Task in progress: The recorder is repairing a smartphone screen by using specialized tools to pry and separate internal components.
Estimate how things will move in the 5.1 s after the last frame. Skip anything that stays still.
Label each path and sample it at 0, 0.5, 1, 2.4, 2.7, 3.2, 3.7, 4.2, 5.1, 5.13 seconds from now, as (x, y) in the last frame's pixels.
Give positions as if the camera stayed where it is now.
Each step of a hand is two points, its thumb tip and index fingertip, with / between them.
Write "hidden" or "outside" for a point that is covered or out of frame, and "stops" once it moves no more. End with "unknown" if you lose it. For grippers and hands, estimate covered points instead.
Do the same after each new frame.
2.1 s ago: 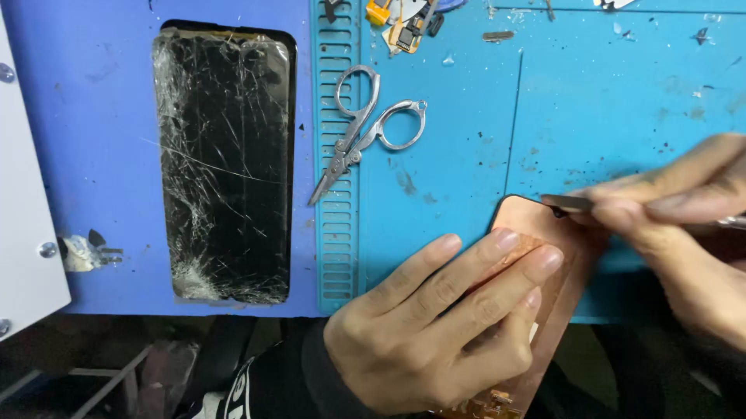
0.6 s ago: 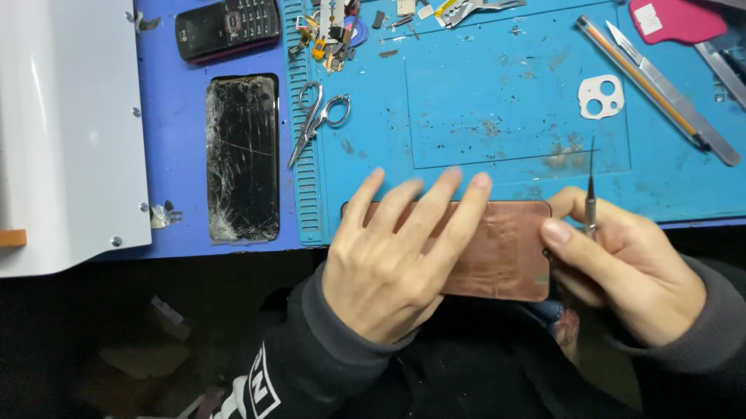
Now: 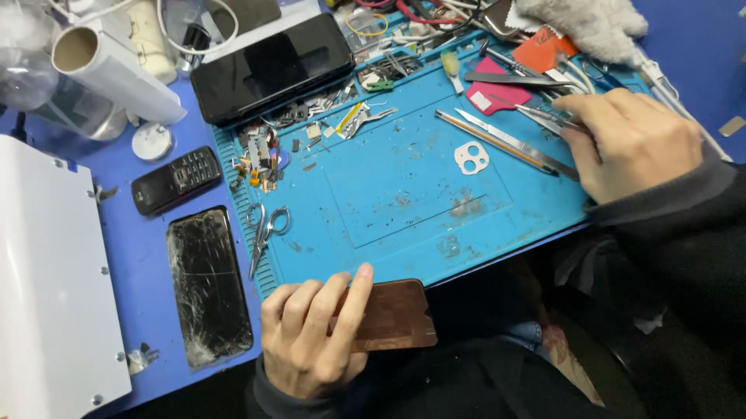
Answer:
copper-backed phone display panel: (367, 317) (336, 366) (332, 373) (312, 353) (315, 360) (333, 356) (341, 355) (348, 353) (340, 354) (340, 356)
metal pry tool with flat blade: (574, 126) (534, 139) stops
crumpled grey-white cloth: (589, 23) outside hidden (564, 292) (341, 226) (399, 162) (420, 167) (452, 155) (525, 236) (482, 203)
left hand: (345, 321)/(362, 268) (338, 380)/(336, 305) (317, 347)/(332, 308) (310, 354)/(311, 305) (322, 361)/(324, 313) (324, 365)/(336, 306) (329, 377)/(346, 304) (329, 376)/(350, 305) (322, 371)/(343, 306) (324, 374)/(343, 306)
right hand: (566, 132)/(565, 102) (531, 10)/outside (514, 136)/(542, 140) (463, 238)/(477, 227) (375, 218)/(316, 222) (420, 162)/(366, 152) (445, 150)/(391, 144) (473, 142)/(427, 122) (537, 225)/(462, 208) (511, 205)/(443, 185)

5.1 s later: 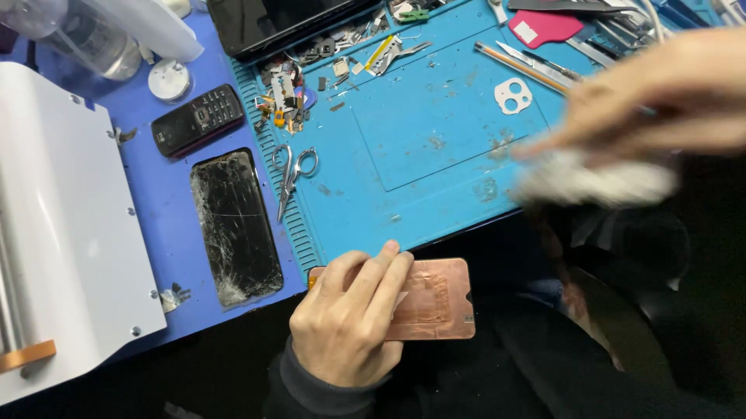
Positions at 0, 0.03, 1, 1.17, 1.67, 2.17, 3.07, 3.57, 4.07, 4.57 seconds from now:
copper-backed phone display panel: (396, 301) (397, 303) (408, 332) (402, 339) (401, 335) (428, 285) (428, 178) (419, 161) (422, 183) (414, 190)
metal pry tool with flat blade: (567, 72) (567, 72) (567, 72) (567, 72) (567, 72) (567, 72) (589, 103) (582, 124) (574, 148) (538, 159)
crumpled grey-white cloth: (592, 182) (541, 152) (400, 198) (411, 212) (421, 218) outside (643, 30) hidden hidden hidden
left hand: (376, 320)/(400, 251) (378, 323)/(400, 251) (400, 350)/(411, 279) (394, 356)/(405, 285) (388, 358)/(402, 279) (419, 296)/(412, 216) (472, 192)/(434, 141) (440, 176)/(448, 147) (482, 188)/(448, 153) (483, 199)/(461, 160)
right hand: (604, 172)/(519, 157) (573, 153)/(498, 135) (461, 202)/(384, 207) (438, 223)/(363, 247) (493, 215)/(418, 233) (699, 5)/outside (608, 116)/(606, 100) unknown

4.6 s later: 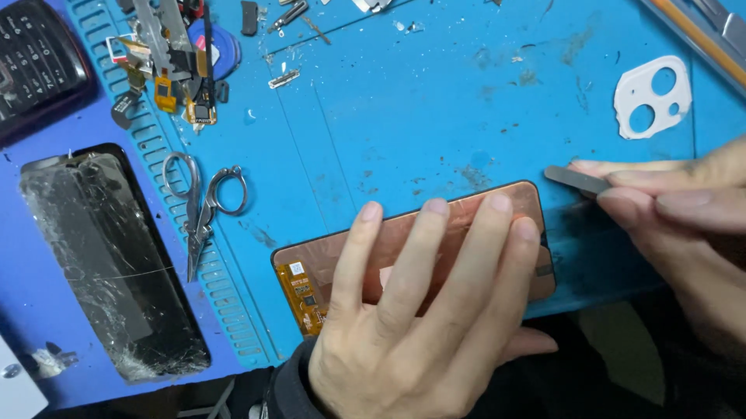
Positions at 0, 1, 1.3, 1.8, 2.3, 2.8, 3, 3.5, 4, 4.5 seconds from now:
metal pry tool with flat blade: (664, 205) (655, 216) (659, 222) (658, 211) (659, 207) (648, 202) (654, 206) (670, 206) (712, 172) (704, 192)
left hand: (543, 314)/(521, 223) (498, 273)/(511, 231) (510, 270)/(511, 232) (510, 274)/(515, 228) (503, 274)/(507, 229) (497, 280)/(505, 236) (502, 275)/(507, 242) (490, 279)/(501, 242) stops
right hand: (612, 196)/(609, 188) (625, 213)/(613, 206) (616, 213)/(601, 204) (613, 221)/(591, 214) (607, 206)/(581, 196) (611, 202)/(558, 186) (613, 198)/(573, 187) (639, 193)/(600, 186) (691, 174)/(671, 174) (687, 189)/(683, 190)

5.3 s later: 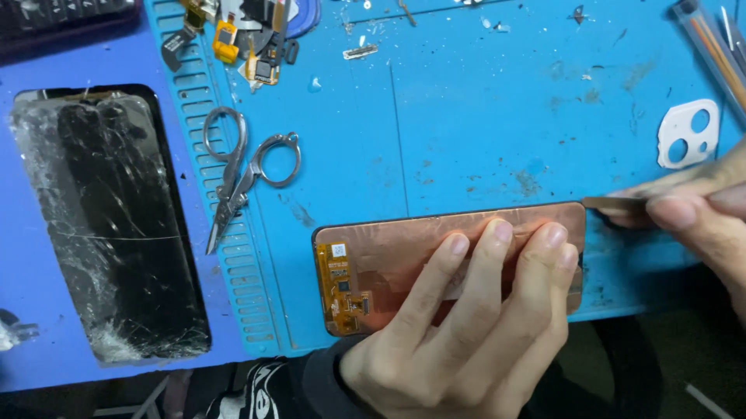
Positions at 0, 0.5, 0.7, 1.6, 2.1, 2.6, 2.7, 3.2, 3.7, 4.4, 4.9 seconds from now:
metal pry tool with flat blade: (699, 204) (697, 197) (686, 193) (696, 196) (692, 190) (678, 188) (695, 188) (693, 186) (682, 190) (666, 185) (684, 181)
right hand: (687, 201)/(648, 196) (657, 189)/(615, 188) (654, 192)/(635, 200) (654, 194)/(640, 192) (645, 179)/(626, 183) (638, 184)/(655, 179) (631, 189)/(638, 190) (647, 182)/(646, 197) (642, 183)/(648, 183) (620, 179)/(639, 196) unknown

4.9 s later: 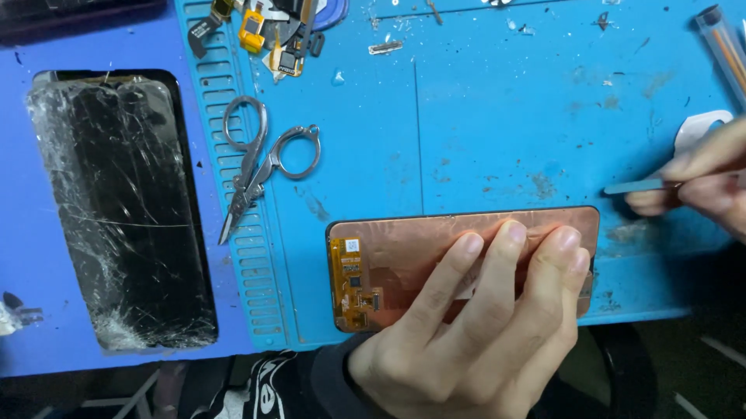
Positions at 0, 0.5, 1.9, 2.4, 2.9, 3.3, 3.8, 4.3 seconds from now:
metal pry tool with flat blade: (682, 192) (693, 190) (660, 199) (660, 191) (649, 198) (670, 198) (669, 200) (657, 203)
left hand: (540, 280)/(549, 250) (541, 276)/(550, 249) (545, 286)/(552, 248) (531, 298)/(545, 251) (530, 297)/(543, 256) (526, 298)/(542, 257) (530, 303)/(546, 261) (537, 321)/(555, 262)

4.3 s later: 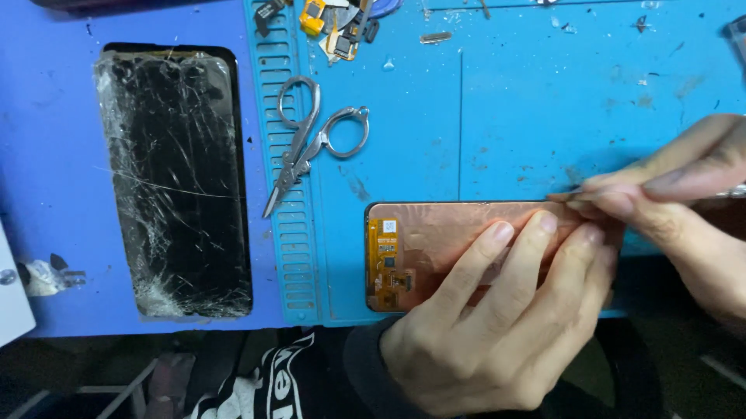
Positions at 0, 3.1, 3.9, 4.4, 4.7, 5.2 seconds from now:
copper-backed phone display panel: (493, 257) (486, 251) (482, 250) stops
metal pry tool with flat blade: (670, 193) hidden (682, 188) (672, 186) (648, 185) (647, 186)
left hand: (567, 294)/(584, 239) (495, 264)/(521, 264) (499, 267)/(518, 260) stops

